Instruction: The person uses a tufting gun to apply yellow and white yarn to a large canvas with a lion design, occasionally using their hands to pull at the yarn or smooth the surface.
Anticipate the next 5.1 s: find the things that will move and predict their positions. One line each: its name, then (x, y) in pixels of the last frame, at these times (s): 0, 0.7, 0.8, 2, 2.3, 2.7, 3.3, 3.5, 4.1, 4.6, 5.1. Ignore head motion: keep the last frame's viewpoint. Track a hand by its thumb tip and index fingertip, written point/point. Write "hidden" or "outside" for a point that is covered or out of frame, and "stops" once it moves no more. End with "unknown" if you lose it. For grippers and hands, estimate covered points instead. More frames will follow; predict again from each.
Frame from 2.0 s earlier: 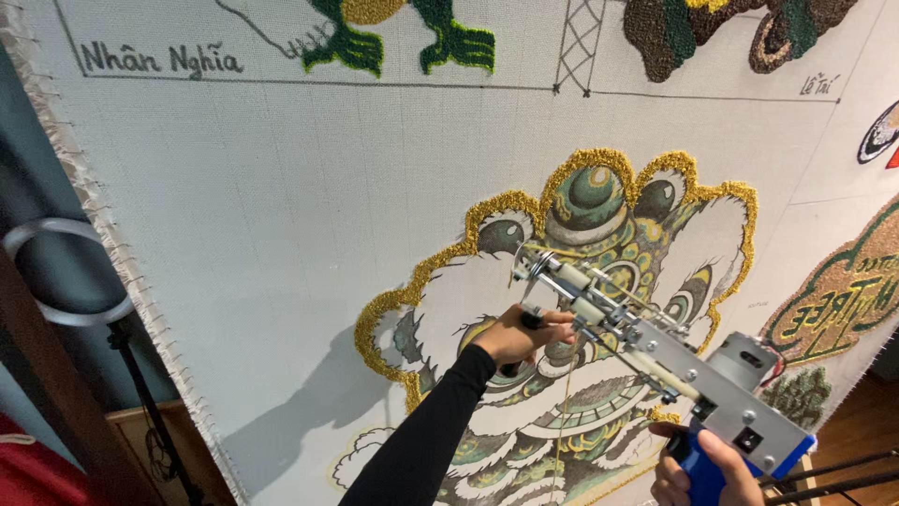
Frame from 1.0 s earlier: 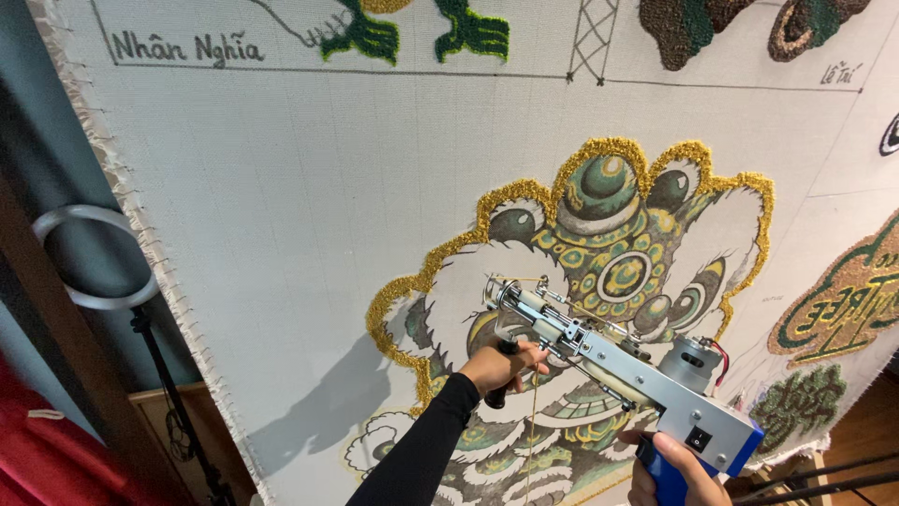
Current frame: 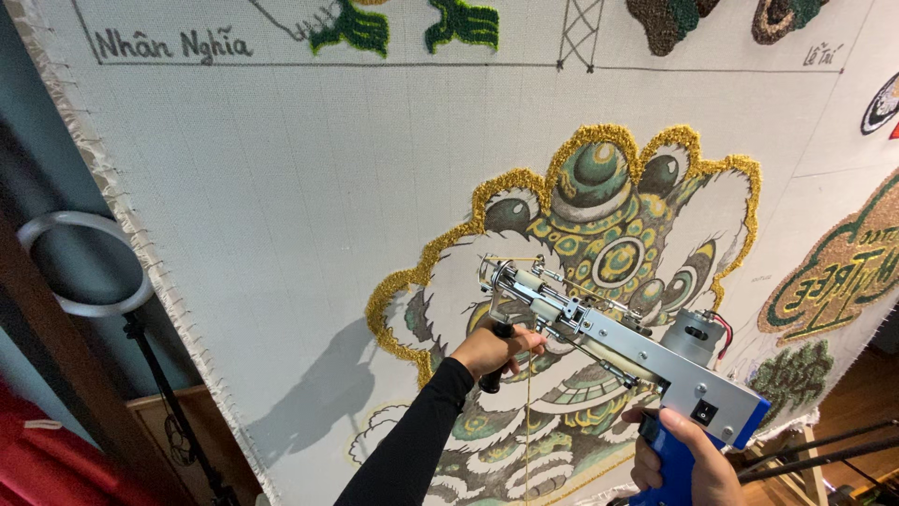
silver and blue tufting gun: (635, 351) (603, 316) (601, 313) (566, 296) (545, 287) (503, 289) (521, 283) (520, 281) (527, 277) (534, 277) (536, 276)
yellow yarn strand: (527, 419) (507, 402) (506, 403) (483, 387) (474, 378) (458, 365) (454, 381) (449, 381) (477, 313) hidden hidden
left hand: (535, 336)/(543, 342) (512, 314)/(515, 318) (510, 312)/(513, 315) (489, 301)/(492, 306) (478, 288)/(482, 296) (448, 278)/(452, 285) (420, 274)/(408, 279) (425, 274)/(413, 279) (426, 267)/(415, 272) (432, 269)/(420, 270) (436, 270)/(425, 270)
right hand: (667, 414)/(630, 417) (629, 376)/(597, 387) (624, 372)/(592, 385) (578, 348)/(553, 362) (547, 338)/(532, 346) (489, 338)/(501, 339) (513, 320)/(495, 345) (512, 318)/(492, 340) (520, 311)/(503, 337) (536, 309)/(515, 332) (539, 309)/(515, 331)

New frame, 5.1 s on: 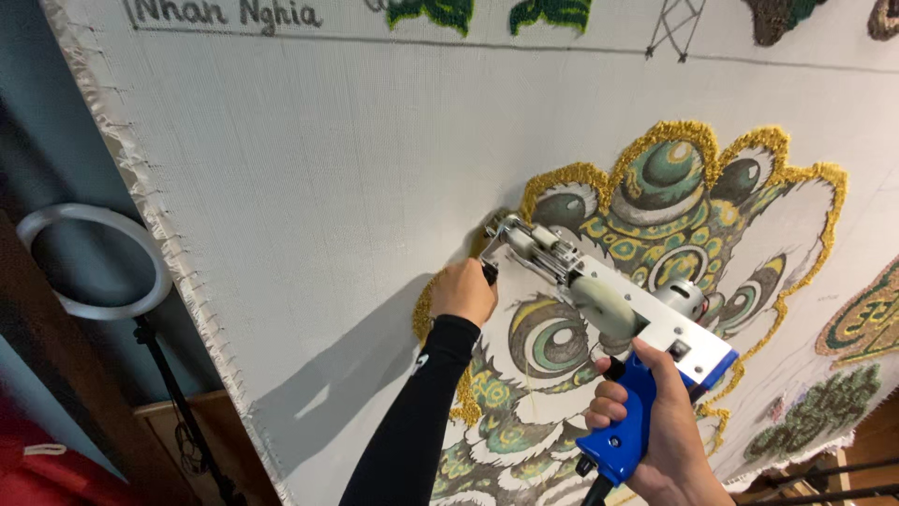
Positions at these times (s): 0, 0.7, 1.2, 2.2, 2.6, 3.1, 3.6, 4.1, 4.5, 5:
silver and blue tufting gun: (622, 299) (619, 302) (626, 304) (633, 299) (640, 297) (639, 296) (633, 297) (704, 312) (756, 351) (628, 352)
yellow yarn strand: hidden (506, 329) (509, 323) (517, 320) (560, 402) (571, 369) (569, 333) (539, 387) (611, 392) hidden
left hand: (493, 282)/(479, 280) (494, 282)/(480, 279) (497, 279)/(485, 277) (507, 278)/(492, 278) (513, 275)/(496, 277) (519, 267)/(503, 275) (522, 261)/(508, 282) (596, 284)/(597, 290) (639, 308)/(642, 313) (531, 366)/(533, 367)
right hand: (638, 341)/(605, 364) (640, 349)/(607, 369) (649, 350)/(614, 369) (655, 349)/(619, 369) (655, 348)/(621, 370) (645, 351)/(622, 372) (631, 352)/(625, 363) (740, 382)/(706, 369) (805, 440)/(742, 424) (706, 369)/(702, 355)

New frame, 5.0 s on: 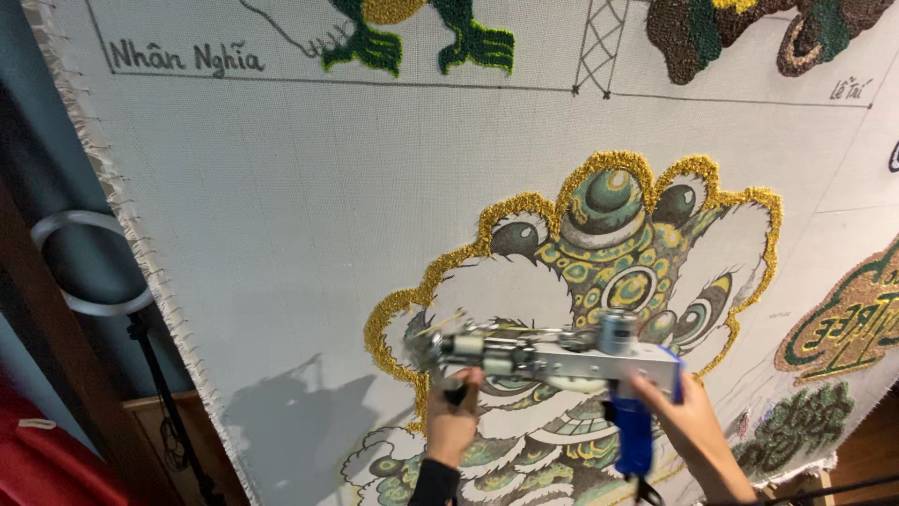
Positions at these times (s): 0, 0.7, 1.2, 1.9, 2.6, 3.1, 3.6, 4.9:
silver and blue tufting gun: (569, 363) (507, 402) (493, 394) (554, 424) (591, 450) (611, 459) (603, 435) (344, 410)
left hand: (480, 375)/(482, 377) (422, 434)/(415, 431) (416, 433)/(419, 437) (458, 449)/(460, 450) (494, 456)/(494, 456) (512, 471)/(498, 436) (505, 416)/(507, 431) (291, 447)/(287, 436)
right hand: (636, 378)/(641, 366) (487, 252)/(492, 241) (504, 264)/(509, 258) (629, 443)/(597, 461) (650, 483)/(629, 495) (670, 498)/(661, 476) outside/(663, 488) outside

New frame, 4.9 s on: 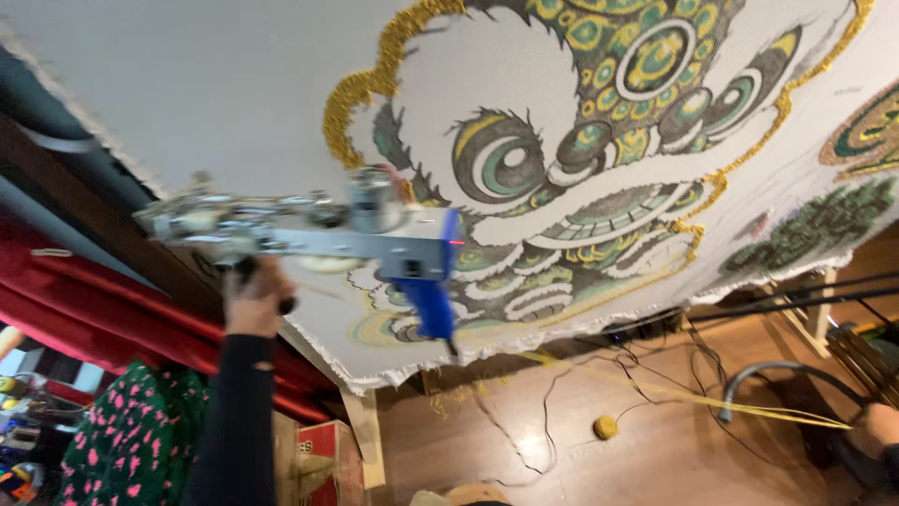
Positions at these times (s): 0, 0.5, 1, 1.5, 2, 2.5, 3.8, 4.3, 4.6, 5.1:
silver and blue tufting gun: (326, 239) (342, 285) (341, 306) (345, 319) (353, 358) (361, 373) (374, 383) (412, 393) (434, 413) (462, 432)
yellow yarn strand: (730, 406) (659, 373) (585, 339) (509, 303) (365, 435) (318, 453) (298, 441) (325, 436) (346, 443) (361, 475)
left hand: (276, 274)/(270, 264) (303, 301)/(297, 297) (290, 314)/(284, 320) (280, 334)/(275, 347) (285, 367)/(279, 384) (304, 368)/(300, 377) (313, 366)/(319, 360) (347, 371)/(352, 370) (373, 379)/(378, 374) (402, 389)/(406, 383)
right hand: (759, 350)/(790, 350) (785, 290)/(799, 288) unknown

